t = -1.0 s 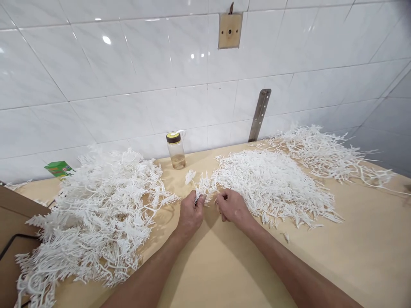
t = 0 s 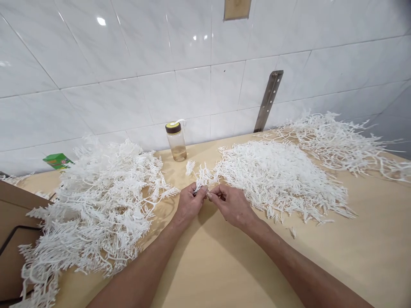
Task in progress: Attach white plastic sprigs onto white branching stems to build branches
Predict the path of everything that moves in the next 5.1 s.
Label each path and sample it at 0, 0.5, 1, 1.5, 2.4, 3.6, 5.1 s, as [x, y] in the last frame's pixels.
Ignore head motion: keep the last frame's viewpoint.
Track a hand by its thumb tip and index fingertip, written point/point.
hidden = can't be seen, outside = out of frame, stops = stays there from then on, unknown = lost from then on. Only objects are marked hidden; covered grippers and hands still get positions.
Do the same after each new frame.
white branching stem with sprigs: [202, 179] [192, 173] [199, 177] [209, 183] [210, 183] [208, 182] [206, 181]
small white plastic sprig: hidden [196, 220] [215, 220] stops
left hand: [209, 186]/[204, 197] [199, 180]/[195, 190] [205, 184]/[202, 184] [226, 200]/[221, 194] [219, 197]/[213, 176] [216, 191]/[208, 201] [216, 192]/[206, 202]
right hand: [212, 194]/[211, 199] [204, 212]/[204, 219] [270, 170]/[267, 166] [218, 189]/[219, 197] [218, 182]/[216, 190] [221, 190]/[218, 192] [218, 189]/[216, 195]

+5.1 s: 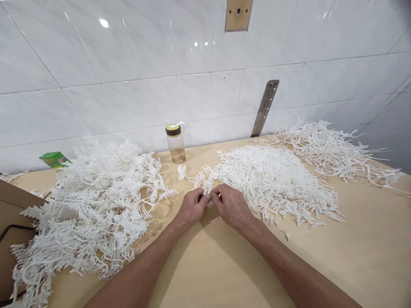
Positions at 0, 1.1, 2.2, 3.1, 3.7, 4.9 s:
left hand: [214, 194]/[204, 203] [214, 191]/[206, 203] [208, 187]/[202, 194] [210, 189]/[204, 198] [210, 193]/[205, 199] [210, 191]/[207, 201]
right hand: [215, 191]/[214, 197] [215, 191]/[215, 196] [215, 190]/[217, 197] [211, 196]/[212, 201] [214, 200]/[216, 203] [240, 179]/[238, 179]

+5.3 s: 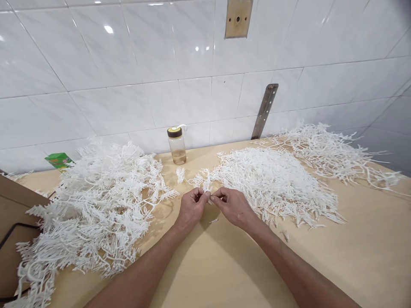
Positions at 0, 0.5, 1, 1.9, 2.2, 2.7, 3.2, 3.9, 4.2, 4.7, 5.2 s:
white branching stem with sprigs: [204, 183] [199, 183] [192, 179] [200, 182] [198, 181] [191, 177] [189, 178] [208, 187] [204, 182] [196, 186] [212, 190]
small white plastic sprig: [214, 221] [214, 221] [214, 221] [214, 221] [214, 221] [209, 204] [224, 183] hidden hidden hidden hidden
left hand: [210, 193]/[206, 201] [206, 192]/[201, 201] [200, 185]/[198, 194] [208, 191]/[203, 200] [204, 190]/[201, 199] [196, 184]/[193, 193] [198, 185]/[195, 195] [215, 199]/[216, 205] [206, 186]/[212, 191] [206, 187]/[208, 194] [218, 201]/[217, 210]
right hand: [213, 197]/[212, 202] [209, 199]/[208, 206] [216, 194]/[216, 196] [213, 198]/[211, 204] [210, 201]/[209, 207] [202, 215]/[196, 221] [226, 189]/[221, 183] [219, 189]/[216, 190] [216, 189]/[211, 188] [204, 206]/[200, 202] [219, 189]/[217, 196]

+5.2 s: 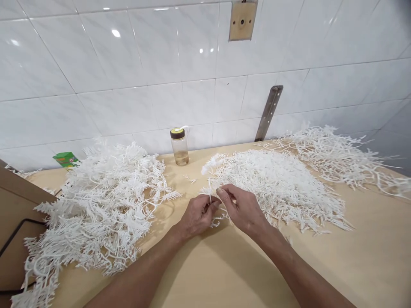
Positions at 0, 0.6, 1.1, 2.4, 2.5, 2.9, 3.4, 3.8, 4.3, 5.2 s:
white branching stem with sprigs: [214, 192] [221, 193] [224, 198] [219, 203] [214, 203] [208, 201] [210, 197] [206, 196] [207, 195] [210, 198]
left hand: [219, 203]/[219, 212] [224, 212]/[229, 212] [218, 198]/[216, 190] [218, 195]/[218, 202] [217, 195]/[215, 203] [209, 187]/[208, 198] [208, 187]/[212, 195] [209, 186]/[206, 199] [211, 189]/[208, 196] [217, 195]/[210, 203]
right hand: [220, 191]/[218, 197] [223, 189]/[218, 188] [219, 195]/[214, 191] [212, 206]/[206, 203] [210, 209]/[208, 209] [216, 201]/[219, 199] [216, 190]/[221, 200] [210, 196]/[215, 204] [213, 195]/[215, 198] [225, 184]/[225, 181]

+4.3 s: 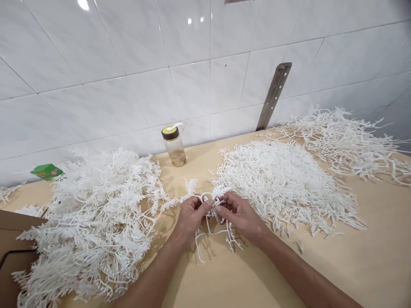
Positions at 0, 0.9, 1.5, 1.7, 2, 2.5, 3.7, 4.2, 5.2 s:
left hand: [214, 201]/[211, 206] [221, 206]/[213, 214] [214, 201]/[212, 204] [212, 200]/[210, 205] [216, 204]/[213, 204] [215, 200]/[211, 214] [217, 200]/[209, 216] [219, 201]/[209, 214] [221, 204]/[209, 217]
right hand: [217, 206]/[218, 207] [230, 193]/[228, 187] [219, 203]/[217, 205] [217, 206]/[217, 208] [216, 207]/[219, 212] [218, 203]/[213, 202] [222, 200]/[223, 202] [225, 204]/[220, 205] [223, 205]/[218, 206]

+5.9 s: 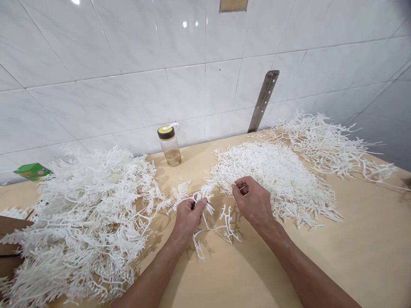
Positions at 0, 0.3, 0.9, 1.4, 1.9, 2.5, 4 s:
right hand: [235, 187]/[236, 187] [219, 197]/[215, 198] [215, 202]/[213, 206] [218, 198]/[216, 203] [229, 190]/[227, 191] [215, 205]/[211, 206] [214, 204]/[213, 210]

